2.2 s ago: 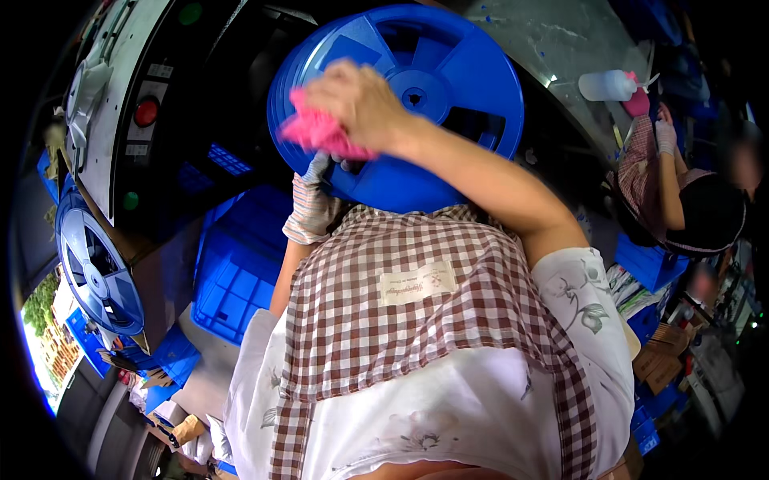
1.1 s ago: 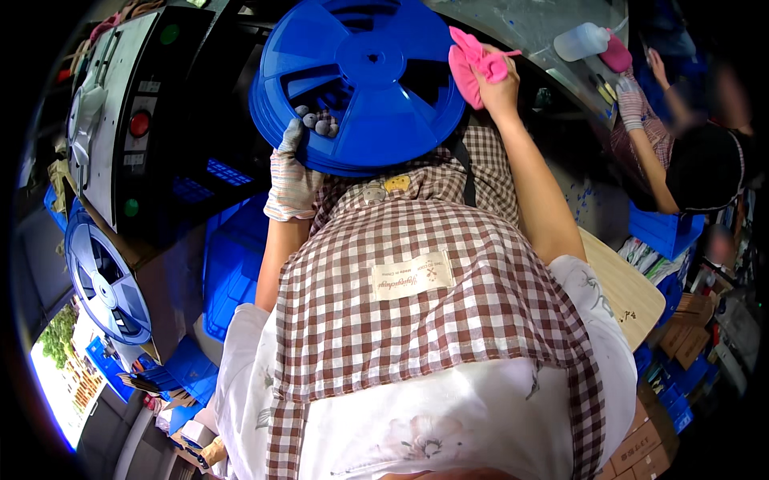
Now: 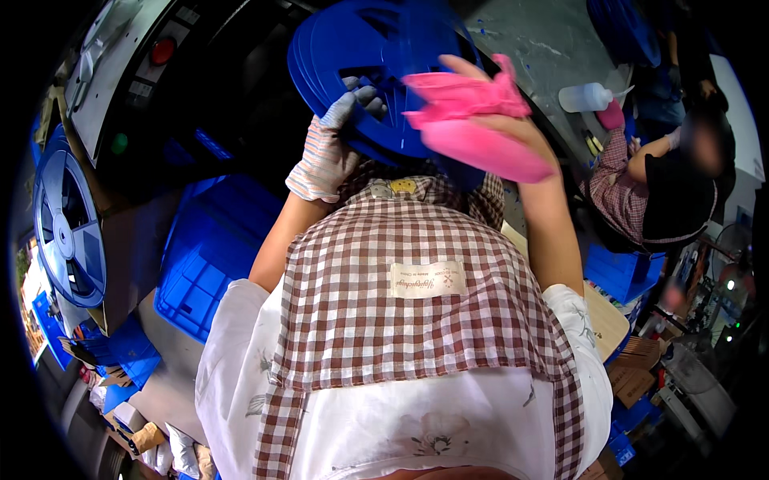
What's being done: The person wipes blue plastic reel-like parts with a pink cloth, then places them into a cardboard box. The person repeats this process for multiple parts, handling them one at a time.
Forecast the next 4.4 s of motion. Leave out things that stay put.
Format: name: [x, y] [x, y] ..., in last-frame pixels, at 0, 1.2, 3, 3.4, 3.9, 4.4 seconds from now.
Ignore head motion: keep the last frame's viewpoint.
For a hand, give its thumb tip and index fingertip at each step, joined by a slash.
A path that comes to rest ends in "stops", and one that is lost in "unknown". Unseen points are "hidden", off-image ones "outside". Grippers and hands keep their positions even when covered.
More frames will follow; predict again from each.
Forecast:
pink cloth: [475, 122] [674, 241] [110, 225] [112, 238] [120, 233] [154, 101]
stack of blue plastic reels: [367, 82] [372, 91] [296, 129] [293, 124] [292, 134] [308, 131]
blue plastic reel: [415, 72] [529, 86] [69, 242] [72, 263] [73, 251] [73, 251]
left hand: [346, 96]/[354, 83] [383, 107]/[390, 93] [288, 151]/[290, 133] [286, 152]/[292, 131] [281, 155]/[285, 136] [272, 167]/[282, 141]
right hand: [472, 106]/[449, 67] [672, 218]/[665, 221] [101, 253]/[104, 245] [105, 261]/[106, 262] [106, 242]/[111, 247] [123, 107]/[115, 90]

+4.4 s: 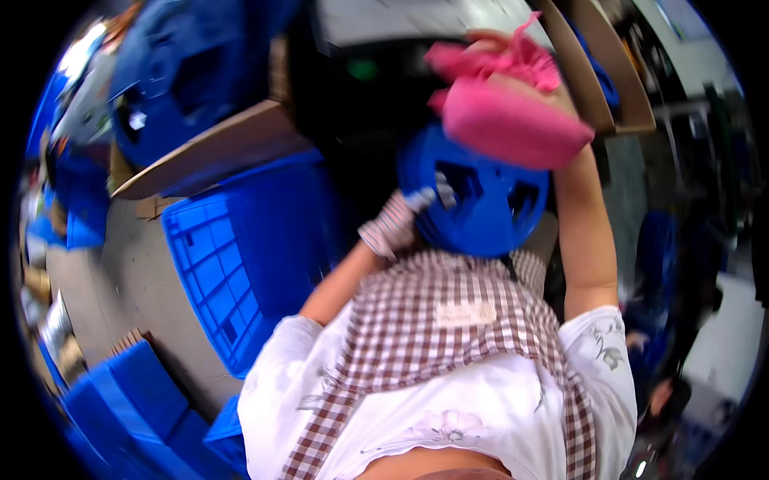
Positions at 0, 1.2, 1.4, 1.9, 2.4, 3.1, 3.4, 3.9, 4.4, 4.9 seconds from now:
pink cloth: [507, 106] [495, 207] [545, 201] [531, 176] [530, 226] [472, 182] [449, 239] [460, 233] [585, 278] [623, 365]
stack of blue plastic reels: [475, 190] [490, 204] [494, 205] [484, 204] [483, 195] [471, 185] [477, 183] [478, 184] [476, 185] [482, 179]
blue plastic reel: [483, 190] [492, 205] [497, 205] [486, 198] [489, 186] [478, 177] [486, 175] [495, 183] [554, 243] [602, 263]
left hand: [435, 192]/[442, 177] [451, 207]/[451, 197] [452, 205]/[453, 194] [439, 199]/[443, 188] [439, 190]/[441, 180] [427, 175]/[434, 171] [428, 172]/[437, 170] [444, 178]/[455, 182] [448, 184]/[455, 181] [477, 189]/[478, 189]
right hand: [489, 75]/[471, 42] [511, 201]/[511, 190] [545, 204]/[551, 197] [535, 173]/[542, 169] [528, 225]/[536, 220] [478, 182]/[488, 170] [456, 237]/[454, 222] [457, 233]/[462, 195] [591, 246]/[555, 220] [641, 357]/[680, 327]

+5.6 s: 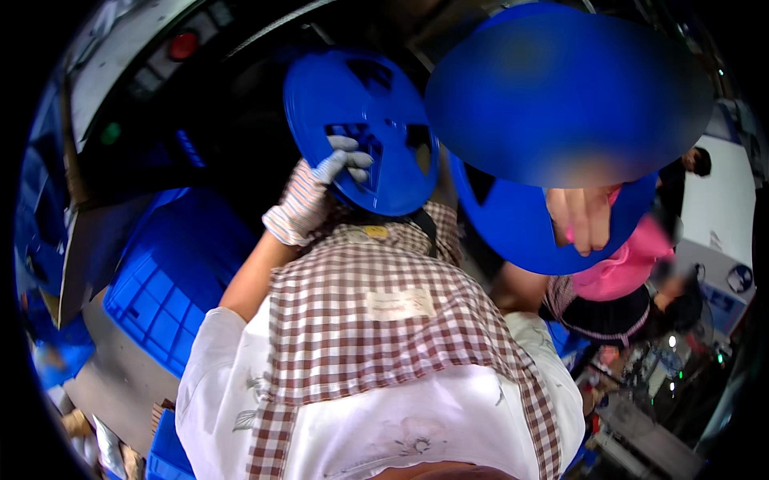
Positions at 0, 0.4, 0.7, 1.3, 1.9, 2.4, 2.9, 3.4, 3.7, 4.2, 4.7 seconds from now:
pink cloth: [622, 262] [499, 257] [70, 202] [58, 199] [438, 70] [338, 72] [330, 158] [352, 156] [417, 82] [404, 85] [449, 111]
stack of blue plastic reels: [364, 130] [353, 148] [337, 134] [316, 133] [351, 131] [350, 146] [358, 137] [357, 138] [356, 137] [353, 138] [364, 132]
blue plastic reel: [553, 138] [242, 29] hidden hidden hidden hidden hidden hidden hidden hidden hidden
blue plastic reel: [380, 126] [343, 152] [321, 143] [290, 140] [375, 119] [384, 132] [399, 118] [394, 123] [401, 124] [395, 123] [414, 124]
left hand: [338, 152]/[349, 142] [346, 172]/[355, 163] [326, 160]/[337, 152] [302, 152]/[308, 144] [305, 147]/[315, 141] [306, 165]/[310, 159] [298, 166]/[307, 165] [290, 165]/[297, 164] [300, 160]/[305, 159] [295, 157]/[303, 158] [291, 131]/[305, 132]
right hand: [632, 220]/[619, 161] [474, 246]/[386, 171] unknown

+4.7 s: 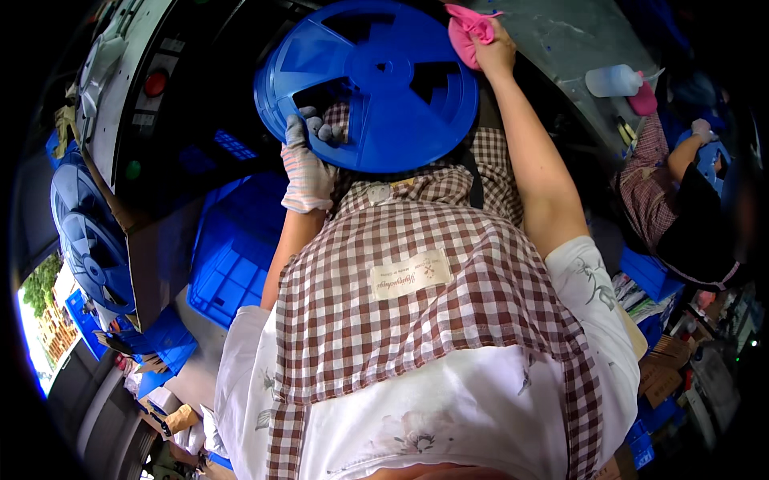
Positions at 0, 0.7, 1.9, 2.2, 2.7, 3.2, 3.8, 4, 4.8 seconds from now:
pink cloth: [469, 34] [432, 79] [648, 135] [683, 201] [673, 159] [502, 22] [267, 125] [304, 44] [384, 65]
stack of blue plastic reels: [368, 86] [343, 79] [337, 80] [351, 61] [354, 65] [345, 88] [367, 94] [361, 105] [351, 95]
blue plastic reel: [380, 70] [347, 61] [534, 39] [567, 41] [529, 26] outside [530, 1] stops
blue plastic reel: hidden hidden [347, 73] [361, 61] [364, 64] [354, 77] [374, 82] [373, 92] [357, 84]
left hand: [288, 114]/[306, 108] [275, 117]/[293, 108] [306, 91]/[330, 79] [354, 70]/[368, 58] [344, 75]/[364, 64] [261, 120]/[287, 106] [307, 139]/[310, 123] [308, 149]/[313, 131] [300, 153]/[303, 137]
right hand: [458, 35]/[465, 23] [431, 77]/[435, 59] [630, 75]/[583, 29] [697, 165]/[712, 116] [676, 125]/[680, 79] [497, 16]/[504, 10] [291, 109]/[276, 86] [308, 45]/[301, 30] [389, 69]/[386, 53]

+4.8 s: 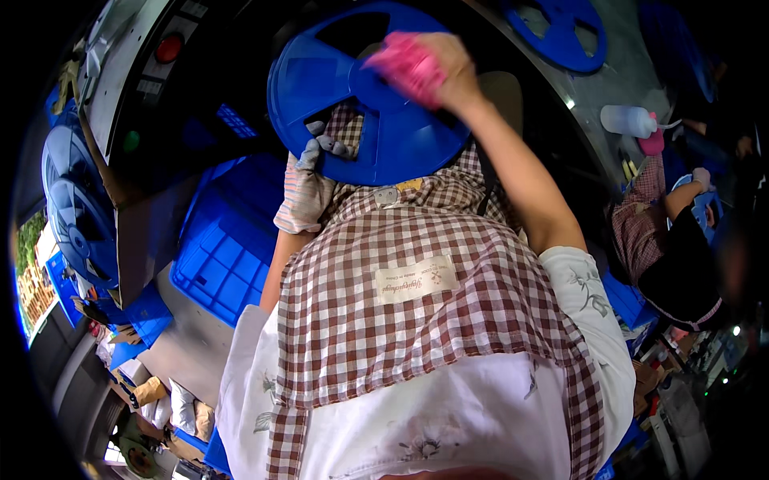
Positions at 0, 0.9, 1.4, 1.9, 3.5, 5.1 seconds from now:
pink cloth: [408, 67] [316, 154] [528, 105] [533, 139] [494, 121] [565, 153]
stack of blue plastic reels: [373, 91] [369, 76] [374, 96] [384, 110] [349, 79] [359, 101]
blue plastic reel: [380, 82] [370, 68] [372, 86] [379, 103] hidden hidden
left hand: [313, 141]/[317, 125] [292, 137]/[310, 120] [284, 131]/[302, 122] [306, 149]/[299, 135] [254, 235]/[272, 219] [334, 177]/[345, 121]
right hand: [413, 72]/[413, 56] [330, 151]/[314, 137] [548, 78]/[513, 69] [491, 129]/[485, 109] [488, 71]/[434, 84] [591, 131]/[566, 103]

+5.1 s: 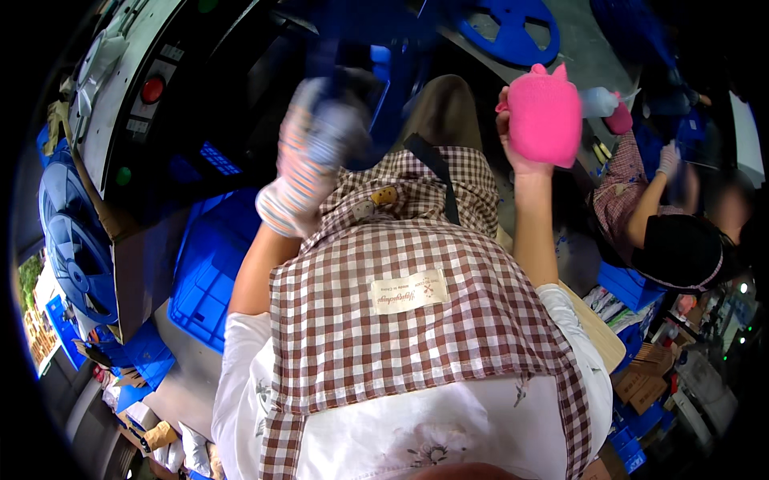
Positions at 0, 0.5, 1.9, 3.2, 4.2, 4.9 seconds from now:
pink cloth: [543, 115] [562, 72] [412, 77] [497, 111] [370, 177] [468, 7]
stack of blue plastic reels: [367, 66] [479, 75] [440, 145] [417, 109] [412, 101] [298, 92]
left hand: [350, 123]/[354, 88] [457, 187]/[481, 171] [378, 128]/[383, 117] [339, 106]/[344, 91] [330, 113]/[346, 110] [226, 152]/[270, 148]
right hand: [561, 92]/[536, 72] [586, 128]/[563, 95] [415, 79]/[419, 66] [490, 114]/[500, 108] [381, 181]/[367, 157] outside

